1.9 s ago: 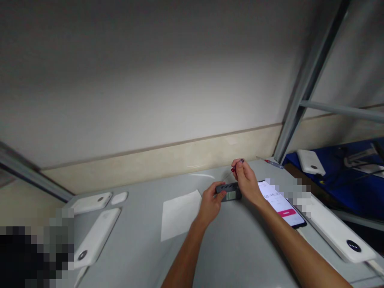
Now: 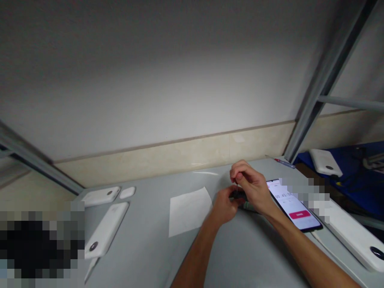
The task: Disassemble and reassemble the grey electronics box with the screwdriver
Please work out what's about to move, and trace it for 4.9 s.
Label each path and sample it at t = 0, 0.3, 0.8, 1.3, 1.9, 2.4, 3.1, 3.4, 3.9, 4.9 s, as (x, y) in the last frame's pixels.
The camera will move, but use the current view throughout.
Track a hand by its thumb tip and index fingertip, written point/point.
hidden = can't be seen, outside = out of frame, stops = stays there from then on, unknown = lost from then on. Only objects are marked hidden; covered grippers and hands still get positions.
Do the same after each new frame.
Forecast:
grey electronics box: (245, 202) (249, 210) (253, 212) (254, 211) (254, 210) (255, 209) (256, 209) (257, 210) (257, 210) (252, 207)
small purple-handled screwdriver: (238, 178) (238, 179) (244, 177) (246, 177) (246, 176) (246, 176) (255, 174) (258, 171) (258, 175) (279, 196)
tiny black screw: hidden hidden hidden hidden hidden hidden hidden (243, 195) (220, 202) (182, 213)
left hand: (242, 201)/(246, 195) (246, 208)/(248, 201) (249, 209)/(249, 202) (254, 207)/(241, 199) (251, 207)/(240, 201) (248, 204)/(242, 200) (247, 203)/(242, 201) (247, 201)/(242, 201) (188, 206)/(191, 207) (253, 208)/(257, 198)
right hand: (236, 173)/(233, 181) (241, 168)/(234, 175) (244, 165)/(239, 170) (247, 162)/(244, 171) (246, 161)/(242, 171) (247, 163)/(246, 171) (263, 152)/(267, 155) (266, 151)/(269, 154) (264, 152)/(268, 154) (283, 178)/(274, 179)

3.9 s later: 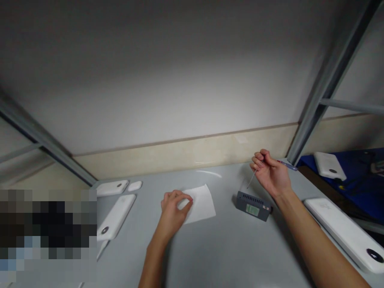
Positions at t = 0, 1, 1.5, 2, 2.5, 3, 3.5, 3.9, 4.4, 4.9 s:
grey electronics box: (253, 206) (248, 204) (241, 196) stops
small purple-handled screwdriver: (254, 173) (271, 191) (249, 168) (253, 172) (256, 170) (254, 170) (255, 170) (255, 170) (247, 174) (247, 175)
tiny black screw: (218, 196) (182, 205) stops
left hand: (189, 200)/(191, 201) (249, 204)/(254, 195) (247, 199)/(248, 192) (246, 201)/(247, 190) (248, 201)/(248, 189) (248, 200)/(248, 191) (248, 200)/(247, 190) (248, 200)/(248, 191) (248, 200)/(248, 191) (247, 197)/(245, 193)
right hand: (261, 152)/(265, 154) (275, 174)/(267, 176) (252, 152)/(246, 156) (251, 161)/(252, 161) (250, 161)/(255, 162) (248, 162)/(253, 162) (248, 161)/(254, 163) (248, 162)/(252, 164) (252, 163)/(243, 166) (253, 162)/(245, 172)

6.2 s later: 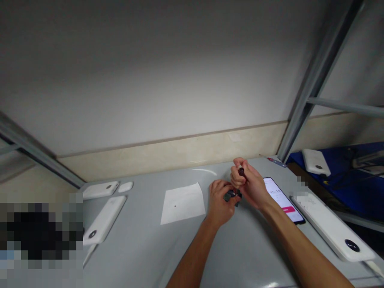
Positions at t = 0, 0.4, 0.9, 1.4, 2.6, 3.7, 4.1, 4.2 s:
small purple-handled screwdriver: (240, 174) (240, 176) (242, 176) (243, 174) (246, 171) (248, 171) (247, 166) (244, 167)
left hand: (240, 196)/(238, 191) (241, 196)/(238, 193) (239, 196)/(238, 194) (238, 195)/(238, 194) (235, 196)/(238, 197) (172, 204)/(175, 204) (195, 200)/(197, 194) (223, 201)/(223, 187)
right hand: (244, 161)/(238, 169) (245, 161)/(244, 171) (247, 160)/(247, 169) (244, 161)/(239, 165) (247, 158)/(245, 157) (251, 156)/(248, 157) (246, 160)/(245, 151) (244, 161)/(241, 153)

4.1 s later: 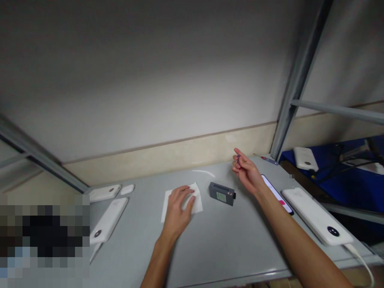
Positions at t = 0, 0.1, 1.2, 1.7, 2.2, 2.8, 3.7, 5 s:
grey electronics box: (222, 194) (222, 194) (217, 181) (223, 187) (225, 189) (226, 190) (227, 193) (227, 193)
small purple-handled screwdriver: (239, 164) (236, 166) (229, 186) (232, 165) (225, 171) (224, 171) (222, 178) (221, 176)
left hand: (193, 198)/(194, 192) (218, 198)/(218, 184) (221, 182)/(207, 172) (235, 196)/(222, 173) (235, 197)/(226, 175) (235, 198)/(227, 176) (234, 200)/(230, 179) (236, 198)/(230, 177)
right hand: (237, 159)/(236, 151) (235, 160)/(234, 153) (217, 176)/(219, 174) (232, 158)/(229, 157) (228, 161)/(224, 163) (227, 162)/(223, 163) (222, 170)/(220, 176) (222, 174)/(222, 174)

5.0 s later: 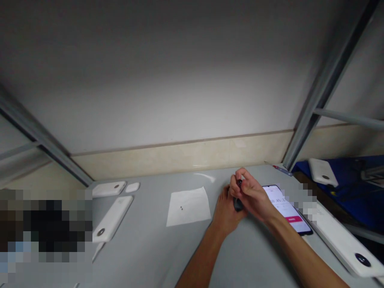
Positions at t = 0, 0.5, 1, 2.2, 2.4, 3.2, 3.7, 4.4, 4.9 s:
small purple-handled screwdriver: (239, 185) (240, 185) (241, 188) (241, 181) (240, 180) (242, 183) (240, 182) (243, 181) (247, 179)
left hand: (247, 209)/(242, 185) (248, 209)/(241, 186) (249, 210)/(240, 187) (239, 196)/(239, 198) (239, 196)/(240, 198) (240, 198)/(239, 200) (233, 202)/(239, 201) (240, 208)/(244, 196) (242, 207)/(244, 198)
right hand: (242, 182)/(239, 183) (242, 176)/(238, 181) (245, 173)/(244, 182) (244, 175)/(236, 175) (241, 175)/(234, 173) (246, 170)/(234, 173) (244, 173)/(238, 178) (247, 172)/(238, 179) (250, 167)/(243, 175)

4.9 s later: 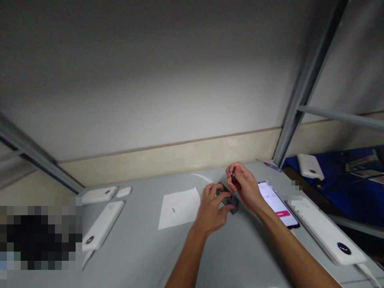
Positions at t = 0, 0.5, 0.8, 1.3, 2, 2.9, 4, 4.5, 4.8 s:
small purple-handled screwdriver: (233, 178) (234, 176) (233, 174) (234, 178) (237, 179) (234, 182) (241, 185) (244, 184) (244, 183)
tiny black screw: hidden hidden hidden hidden hidden hidden hidden (224, 194) (180, 199)
left hand: (232, 205)/(233, 195) (233, 201)/(232, 196) (232, 199)/(231, 196) (231, 197)/(230, 194) (230, 198)/(231, 193) (230, 198)/(230, 193) (230, 199)/(233, 196) (220, 194)/(222, 194) (178, 199)/(179, 198)
right hand: (236, 166)/(230, 173) (234, 169)/(229, 173) (235, 167)/(230, 167) (237, 166)/(231, 174) (235, 167)/(229, 175) (237, 169)/(232, 176) (255, 160)/(249, 180) (259, 158)/(258, 172) (260, 160)/(258, 170)

